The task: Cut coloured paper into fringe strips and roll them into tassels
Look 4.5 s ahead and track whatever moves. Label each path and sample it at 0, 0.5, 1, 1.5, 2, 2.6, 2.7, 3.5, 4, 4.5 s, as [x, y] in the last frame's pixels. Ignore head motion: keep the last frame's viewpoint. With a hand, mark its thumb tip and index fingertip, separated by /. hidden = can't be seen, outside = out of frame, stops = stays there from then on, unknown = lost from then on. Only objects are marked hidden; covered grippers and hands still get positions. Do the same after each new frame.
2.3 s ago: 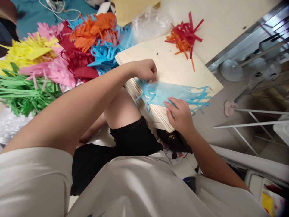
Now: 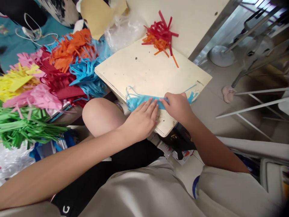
left hand: [157, 121]/[158, 106] [157, 119]/[152, 101] [156, 119]/[152, 99] [155, 120]/[152, 99] [140, 110]/[142, 96] [135, 101]/[142, 98] [125, 94]/[132, 93] [140, 101]/[141, 98] [134, 103]/[137, 101] [117, 81]/[112, 79]
right hand: [162, 98]/[165, 102] [161, 98]/[164, 102] [162, 98]/[165, 102] [166, 96]/[170, 99] [153, 116]/[154, 103] [158, 112]/[155, 101] [158, 112]/[155, 101] stops

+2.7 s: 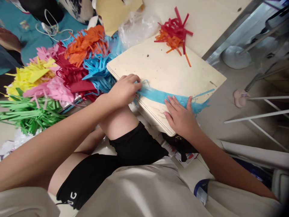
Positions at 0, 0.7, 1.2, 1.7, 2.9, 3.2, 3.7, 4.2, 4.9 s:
light blue fringed tissue paper sheet: [162, 97] [163, 96] [162, 96] [161, 96] [165, 101] [164, 103] [162, 106] stops
left hand: [135, 92]/[141, 91] [149, 100]/[150, 97] [143, 101]/[145, 99] [127, 78]/[123, 76] [154, 118]/[161, 102] [150, 111]/[157, 104] [151, 105]/[148, 107] [150, 102]/[145, 103] [150, 99]/[144, 103]
right hand: [166, 111]/[164, 100] [166, 110]/[164, 99] [167, 110]/[165, 100] [168, 111]/[165, 100] [166, 116]/[164, 105] [167, 118]/[167, 107] [171, 111]/[170, 113] [173, 105]/[176, 111] [173, 104]/[175, 110]

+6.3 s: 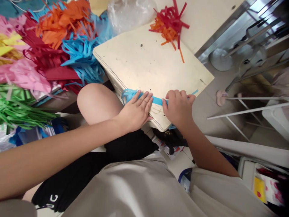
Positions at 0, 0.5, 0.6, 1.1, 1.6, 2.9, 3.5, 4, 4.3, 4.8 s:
left hand: [152, 116]/[153, 99] [144, 109]/[152, 98] [142, 105]/[148, 100] [143, 102]/[142, 104] [140, 98]/[140, 102] [140, 94]/[137, 96] [141, 94]/[137, 96] [142, 95]/[145, 99] [143, 97]/[144, 102] [145, 96]/[143, 99]
right hand: [165, 99]/[166, 99] [157, 109]/[154, 102] [157, 109]/[154, 102] [157, 109]/[155, 105] [159, 107]/[156, 105] [164, 102]/[166, 105] [164, 101]/[166, 105] [165, 102]/[159, 102] [164, 105]/[157, 104] [158, 103]/[158, 105]

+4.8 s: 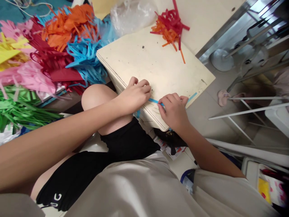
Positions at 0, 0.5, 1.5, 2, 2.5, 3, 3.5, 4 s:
left hand: [147, 96]/[145, 100] [146, 96]/[144, 100] [142, 97]/[140, 97] [144, 95]/[138, 96] [141, 96]/[136, 95] [142, 97]/[138, 93] [140, 97]/[146, 97] [141, 96]/[150, 98]
right hand: [160, 104]/[160, 105] [162, 102]/[161, 104] [166, 101]/[167, 104] [167, 100]/[167, 103] [168, 98]/[168, 103] [167, 98]/[168, 103] [168, 99]/[167, 101] [169, 104]/[161, 101]

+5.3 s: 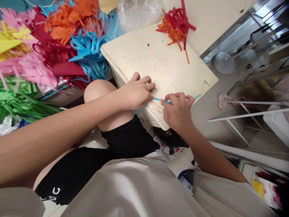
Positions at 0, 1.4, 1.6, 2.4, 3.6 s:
light blue fringed tissue paper sheet: [158, 99] [134, 100] [104, 90] [43, 95] [41, 107]
left hand: [147, 98]/[146, 102] [129, 102]/[128, 103] [99, 97]/[102, 94] [14, 91]/[60, 86] [31, 91]/[31, 91]
right hand: [167, 108]/[160, 103] [132, 101]/[142, 102] [101, 97]/[115, 93] [15, 96]/[27, 85] [7, 104]/[8, 92]

